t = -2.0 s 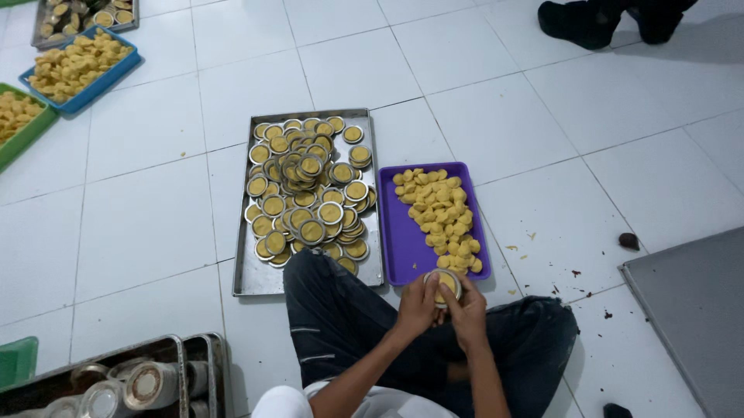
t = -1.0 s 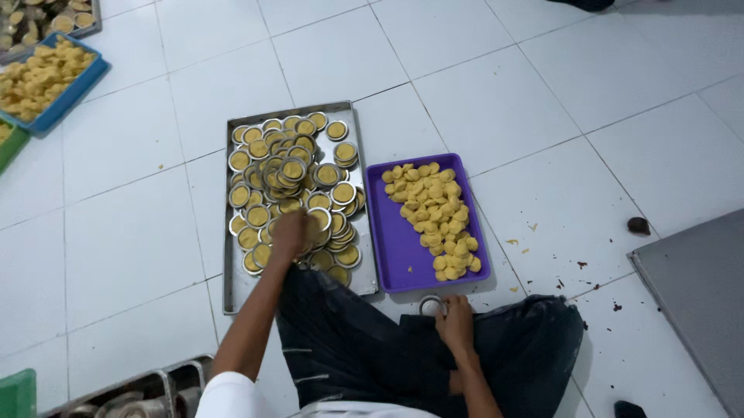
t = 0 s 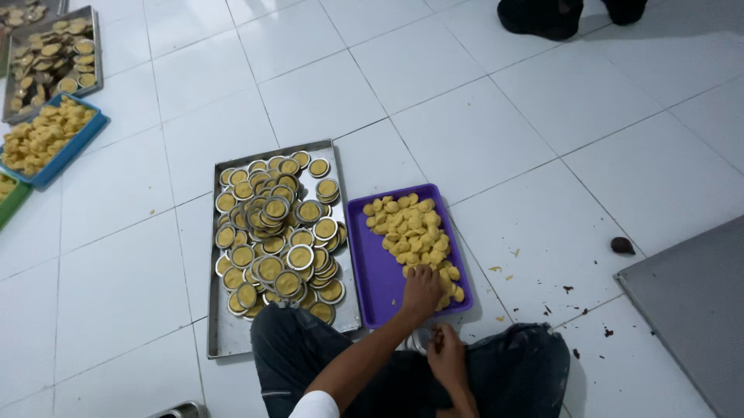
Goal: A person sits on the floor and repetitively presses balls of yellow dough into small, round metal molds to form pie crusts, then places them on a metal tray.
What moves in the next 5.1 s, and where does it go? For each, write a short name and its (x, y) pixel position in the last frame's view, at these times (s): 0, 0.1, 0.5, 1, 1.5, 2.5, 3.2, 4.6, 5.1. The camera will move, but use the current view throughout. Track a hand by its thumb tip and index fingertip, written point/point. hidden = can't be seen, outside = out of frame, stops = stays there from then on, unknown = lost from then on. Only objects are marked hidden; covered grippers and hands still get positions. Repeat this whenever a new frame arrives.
round metal mold: (425, 339) (425, 339) (426, 342) (425, 340) (428, 333) (422, 329) (288, 264) stops
round metal mold: hidden hidden hidden hidden hidden hidden (421, 337) (426, 317) (419, 327)
yellow dough piece: hidden hidden hidden hidden (422, 287) (416, 334) (287, 264) stops
left hand: (443, 288)/(434, 277) (446, 289)/(436, 277) (450, 289)/(435, 283) (458, 282)/(439, 275) (431, 287)/(429, 276) (418, 311)/(429, 330) (291, 257)/(287, 251) (421, 303)/(424, 305) (423, 313)/(415, 306)
right hand: (432, 339)/(431, 329) (428, 342)/(430, 333) (428, 340)/(429, 326) (428, 341)/(427, 329) (438, 326)/(437, 318) (428, 317)/(429, 303) (429, 338)/(434, 324) (447, 313)/(439, 306) (431, 314)/(427, 309)

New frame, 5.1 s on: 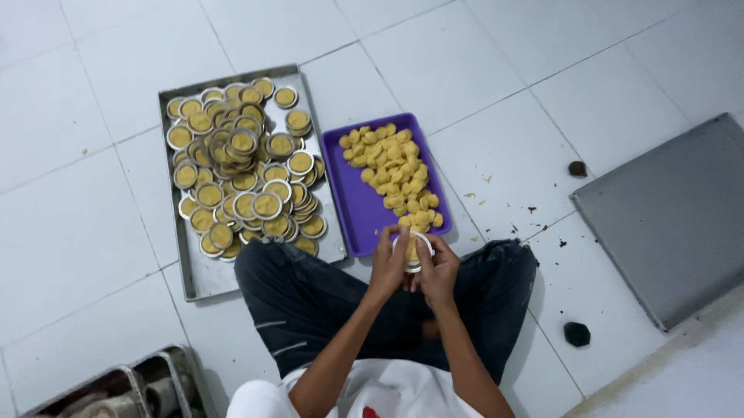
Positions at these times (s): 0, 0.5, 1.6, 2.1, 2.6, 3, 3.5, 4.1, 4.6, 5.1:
round metal mold: (413, 251) (417, 256) (233, 193) (242, 205) (242, 205) (242, 205) (242, 205) (242, 205) (242, 205) hidden
round metal mold: hidden hidden (399, 267) (402, 266) (408, 268) (407, 251) (403, 286) (399, 331) (376, 282) (249, 197)
yellow dough piece: (412, 250) (417, 257) hidden (242, 205) (242, 205) (242, 205) (242, 205) (242, 205) (242, 205) hidden
yellow dough piece: hidden hidden hidden hidden (348, 164) (404, 252) (400, 284) (399, 331) (376, 282) (249, 197)
left hand: (415, 238)/(405, 233) (412, 241)/(420, 252) (237, 189)/(240, 182) (353, 150)/(339, 147) (350, 164)/(345, 159) (407, 249)/(403, 248) (406, 290)/(402, 286) (385, 323)/(390, 341) (364, 275)/(370, 286) (247, 204)/(266, 194)
right hand: (421, 239)/(416, 235) (430, 240)/(421, 242) (405, 267)/(411, 259) (414, 262)/(413, 261) (420, 260)/(416, 256) (424, 241)/(415, 241) (410, 275)/(410, 273) (400, 314)/(410, 322) (392, 268)/(386, 262) (404, 266)/(404, 260)

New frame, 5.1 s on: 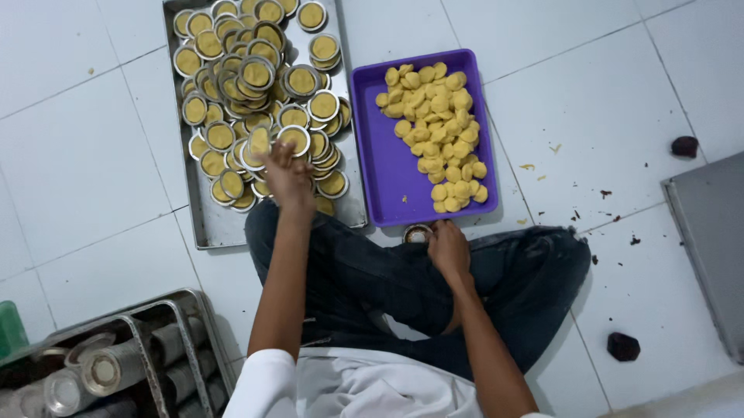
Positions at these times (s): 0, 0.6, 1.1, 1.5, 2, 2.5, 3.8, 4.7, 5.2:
yellow dough piece: hidden hidden (399, 204) (415, 228) (422, 243) (423, 244) hidden hidden hidden
yellow dough piece: hidden hidden hidden hidden hidden hidden (409, 212) (429, 225) (424, 223)
left hand: (257, 153)/(279, 142) (388, 106)/(380, 98) (392, 192)/(395, 209) (416, 222)/(416, 220) (425, 240)/(423, 234) (420, 236)/(425, 233) (413, 214)/(409, 198) (427, 218)/(439, 224) (423, 219)/(430, 220)
right hand: (432, 238)/(433, 231) (425, 232)/(426, 228) (431, 235)/(431, 227) (444, 227)/(439, 220) (429, 233)/(429, 226) (439, 229)/(428, 228) (450, 215)/(449, 211) (431, 223)/(432, 212) (423, 235)/(425, 214)

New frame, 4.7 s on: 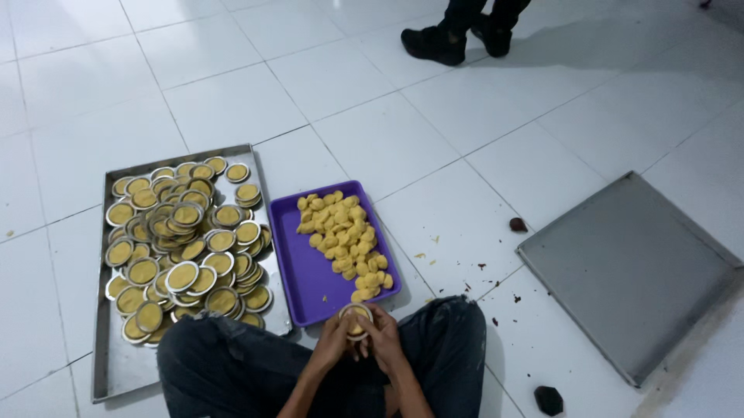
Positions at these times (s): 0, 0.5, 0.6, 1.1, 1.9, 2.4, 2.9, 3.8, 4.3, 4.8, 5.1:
round metal mold: (356, 320) (349, 319) (349, 322) (179, 270) (203, 267) stops
round metal mold: hidden hidden hidden (340, 329) (340, 328) (340, 327) (354, 309) (359, 310) (353, 321) (324, 310) (202, 274)
yellow dough piece: (356, 319) (350, 317) (350, 320) (176, 270) hidden hidden hidden hidden hidden hidden hidden
yellow dough piece: hidden hidden hidden hidden hidden (338, 278) (348, 298) (358, 311) (353, 321) (324, 310) (203, 274)
left hand: (352, 312)/(365, 317) (349, 313)/(356, 315) (344, 312)/(357, 318) (209, 275)/(197, 275) (373, 287)/(349, 285) (342, 275)/(347, 278) (343, 291)/(346, 290) (347, 295)/(355, 306) (347, 305)/(355, 313) (308, 294)/(308, 295) (190, 268)/(185, 272)
right hand: (357, 317)/(357, 308) (350, 326)/(350, 309) (349, 327)/(349, 307) (350, 322)/(359, 314) (350, 326)/(346, 323) (348, 324)/(349, 318) (366, 295)/(360, 295) (355, 299)/(354, 293) (349, 299)/(350, 306) (334, 304)/(335, 310) (338, 326)/(342, 316)

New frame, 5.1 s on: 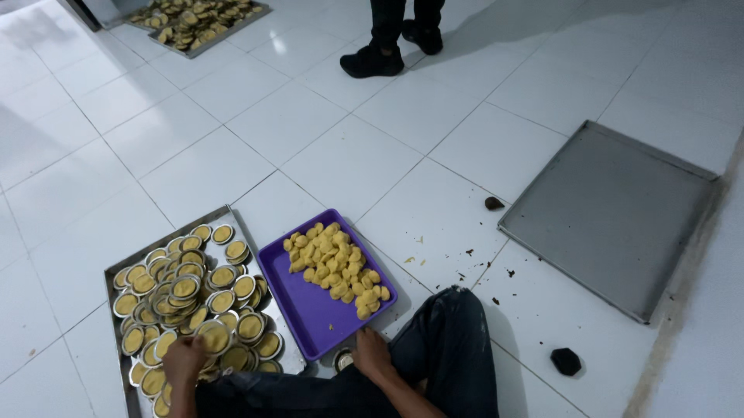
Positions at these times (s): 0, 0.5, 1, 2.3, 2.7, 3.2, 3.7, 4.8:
round metal mold: (212, 338) (223, 352) (223, 352) (223, 352) (223, 352) hidden hidden hidden
round metal mold: (345, 360) (345, 352) hidden (356, 349) (351, 365) (212, 332) (207, 362) (207, 362)
yellow dough piece: (213, 338) (223, 352) (223, 352) (223, 352) (223, 352) hidden hidden hidden
yellow dough piece: hidden hidden hidden (355, 349) (351, 365) (215, 333) (207, 362) (207, 362)
left hand: (200, 335)/(197, 340) (296, 305)/(294, 307) (365, 309)/(345, 315) (348, 337)/(354, 336) (335, 342)/(351, 345) (210, 323)/(207, 324) (339, 303)/(330, 320) (346, 295)/(349, 308)
right hand: (353, 349)/(355, 338) (362, 349)/(353, 338) (348, 359)/(348, 349) (353, 328)/(350, 328) (338, 334)/(348, 341) (337, 352)/(351, 341) (364, 352)/(354, 348) (355, 356)/(349, 352)

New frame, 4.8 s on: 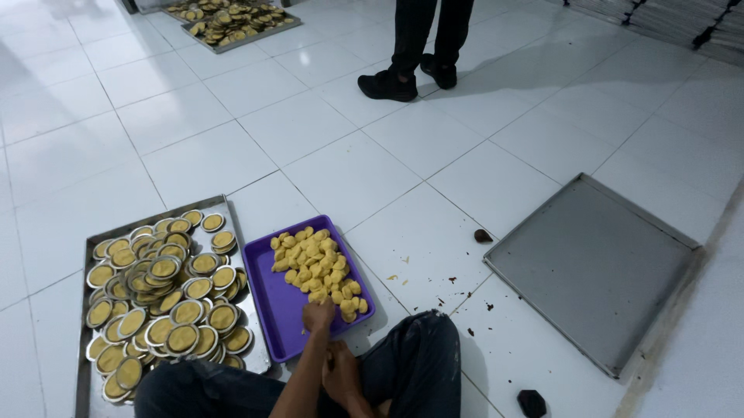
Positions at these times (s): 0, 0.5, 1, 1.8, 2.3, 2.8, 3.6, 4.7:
round metal mold: hidden (336, 341) (337, 344) (325, 345) (313, 341) (135, 320) hidden hidden
round metal mold: hidden hidden hidden hidden hidden (312, 365) hidden (334, 340)
yellow dough piece: hidden (333, 339) (335, 343) (325, 345) (313, 341) (135, 319) hidden hidden
left hand: (329, 297)/(330, 311) (328, 329)/(332, 331) (337, 337)/(344, 345) (316, 334)/(329, 347) (304, 332)/(315, 349) (161, 326)/(154, 323) (360, 308)/(348, 303) (299, 286)/(306, 291)
right hand: (327, 356)/(322, 350) (348, 329)/(344, 328) (339, 331)/(343, 336) (328, 340)/(323, 334) (315, 350)/(314, 333) (320, 357)/(325, 353) (328, 359)/(326, 347) (340, 331)/(336, 327)

